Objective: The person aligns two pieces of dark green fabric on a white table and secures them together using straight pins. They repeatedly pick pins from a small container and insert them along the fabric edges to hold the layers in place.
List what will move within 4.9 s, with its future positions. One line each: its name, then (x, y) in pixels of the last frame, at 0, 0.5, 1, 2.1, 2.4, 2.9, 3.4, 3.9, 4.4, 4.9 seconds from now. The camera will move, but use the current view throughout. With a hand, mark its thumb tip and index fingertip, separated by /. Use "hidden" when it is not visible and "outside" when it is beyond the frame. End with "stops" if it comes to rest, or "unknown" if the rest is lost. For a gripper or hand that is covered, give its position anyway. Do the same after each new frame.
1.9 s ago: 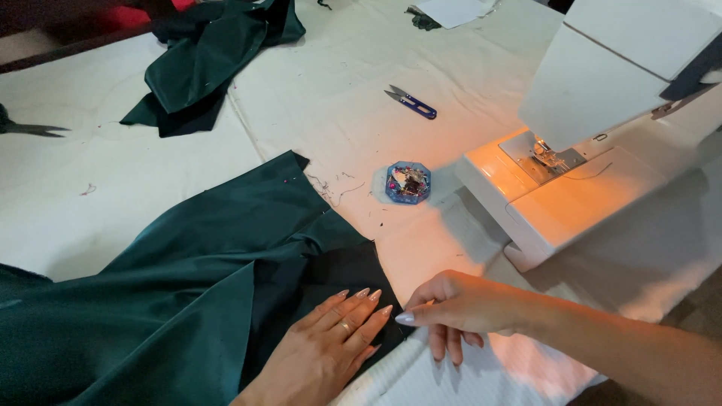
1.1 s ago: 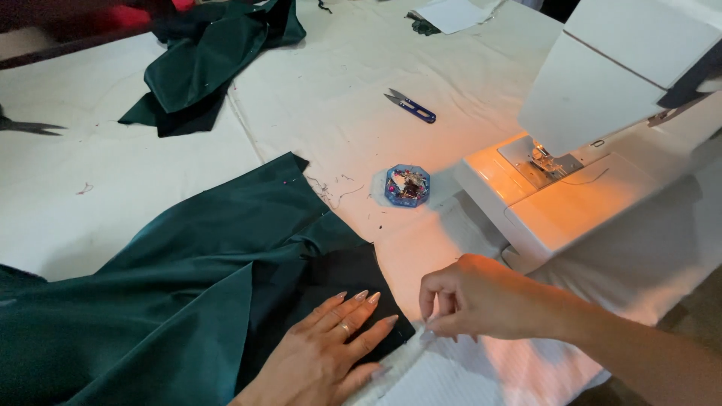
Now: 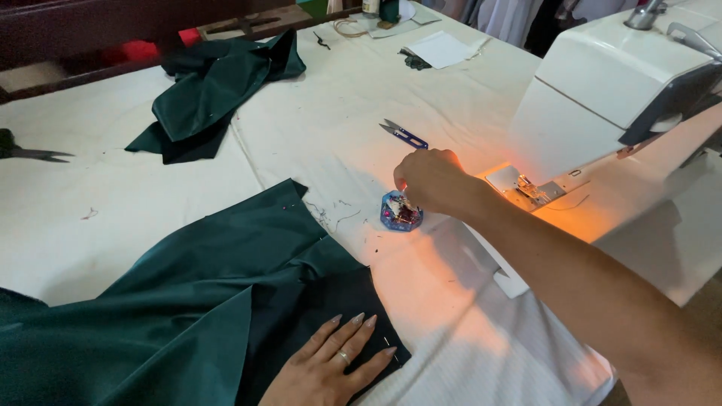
straight pin with pink head: hidden hidden hidden hidden hidden hidden hidden hidden (387, 192) (381, 155)
right hand: (422, 194)/(407, 195) (425, 193)/(421, 201) (419, 189)/(407, 195) (394, 184)/(393, 188) (391, 189)/(389, 194) (394, 186)/(387, 194) (397, 181)/(390, 190) (399, 174)/(388, 183) (390, 187)/(386, 193) (392, 153)/(383, 161)

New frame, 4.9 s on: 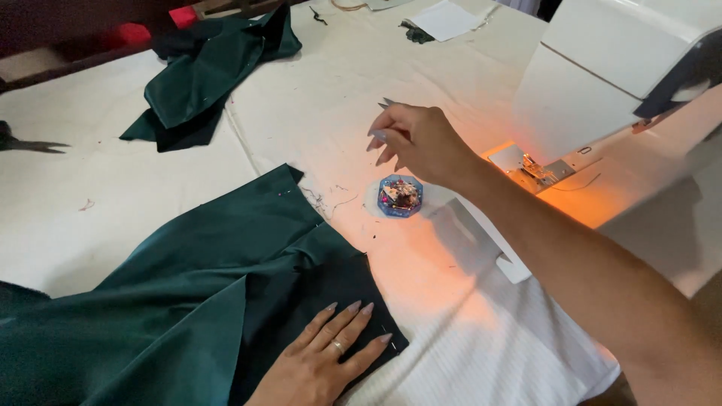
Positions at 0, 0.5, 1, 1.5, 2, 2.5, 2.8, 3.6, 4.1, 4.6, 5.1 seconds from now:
straight pin with pink head: (373, 136) (407, 256) (391, 283) (395, 284) (377, 321) (365, 358) (363, 358) (364, 363) (362, 361) (361, 357) (372, 381)
left hand: (377, 399)/(390, 336) (372, 357)/(366, 296) (372, 368)/(369, 296) (355, 369)/(359, 323) outside/(350, 376) outside/(344, 377) outside/(343, 379) outside/(342, 383) outside/(353, 375) (348, 398)/(351, 369) (347, 393)/(348, 368)
right hand: (385, 134)/(375, 143) (431, 251)/(412, 253) (412, 279)/(394, 278) (410, 279)/(398, 279) (381, 317)/(376, 315) (364, 355)/(357, 355) (362, 355)/(355, 355) (365, 362)/(357, 361) (365, 361)/(356, 360) (367, 354)/(358, 353) (374, 386)/(365, 382)

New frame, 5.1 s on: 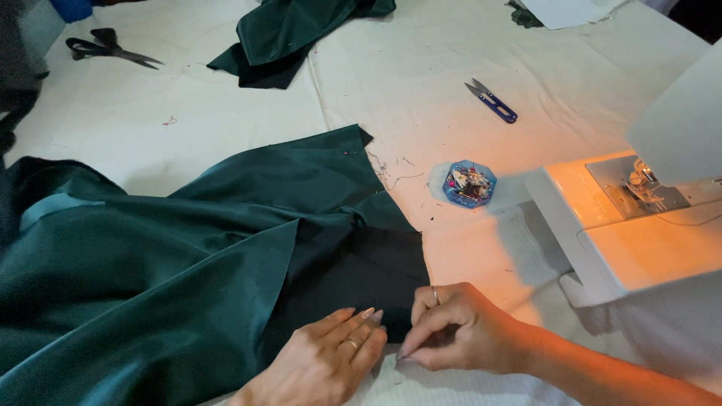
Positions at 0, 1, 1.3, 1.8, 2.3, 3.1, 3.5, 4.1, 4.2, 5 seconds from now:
straight pin with pink head: (398, 355) (389, 356) (390, 343) stops
left hand: (379, 358)/(383, 335) (389, 359)/(386, 341) (378, 350)/(384, 337) (347, 341)/(353, 331) (336, 349)/(340, 341) (334, 350)/(340, 341) (329, 351)/(339, 340) (331, 351)/(340, 341) (331, 352)/(340, 342) (319, 388)/(332, 356)
right hand: (407, 360)/(400, 353) (396, 361)/(397, 357) (405, 365)/(397, 355) (477, 175)/(471, 182) (468, 170)/(465, 173) (469, 175)/(474, 180) (473, 165)/(475, 169) (473, 164)/(478, 161) (473, 165)/(477, 158) (473, 164)/(473, 166)

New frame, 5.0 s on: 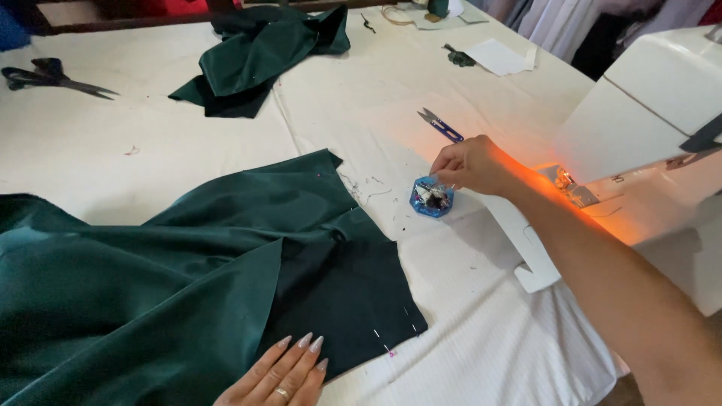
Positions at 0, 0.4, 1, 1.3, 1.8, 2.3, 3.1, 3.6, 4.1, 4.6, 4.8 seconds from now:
straight pin with dark green head: (432, 177) (430, 167) (347, 356) (343, 354) (340, 361) (341, 356) (342, 361) (345, 369) (339, 359) (342, 365) (342, 365)
left hand: (316, 401)/(327, 367) outside/(330, 369) outside/(331, 371) outside/(331, 369) outside/(332, 370) outside/(345, 365) (328, 378)/(330, 352) (325, 377)/(330, 355) (328, 386)/(333, 354) outside/(345, 361) outside/(328, 370)
right hand: (436, 178)/(436, 180) (432, 162)/(434, 165) (355, 352)/(340, 350) (351, 350)/(338, 349) (346, 363)/(337, 359) (347, 354)/(340, 356) (350, 359)/(341, 356) (348, 386)/(340, 384) (344, 372)/(340, 369) (361, 318)/(348, 305) (365, 311)/(350, 296)

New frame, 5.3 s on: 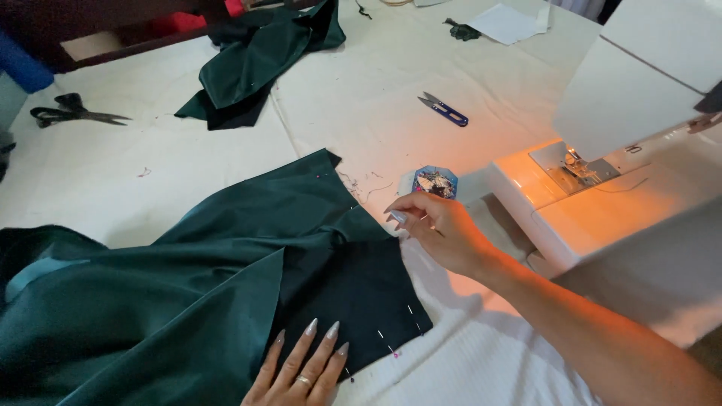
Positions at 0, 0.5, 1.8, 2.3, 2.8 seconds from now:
left hand: (347, 381)/(349, 347) (373, 347)/(360, 287) (358, 400)/outside unknown
right hand: (402, 214)/(389, 213) (397, 234)/(385, 237) (409, 202)/(397, 219) (417, 191)/(409, 200) (417, 206)/(438, 155)

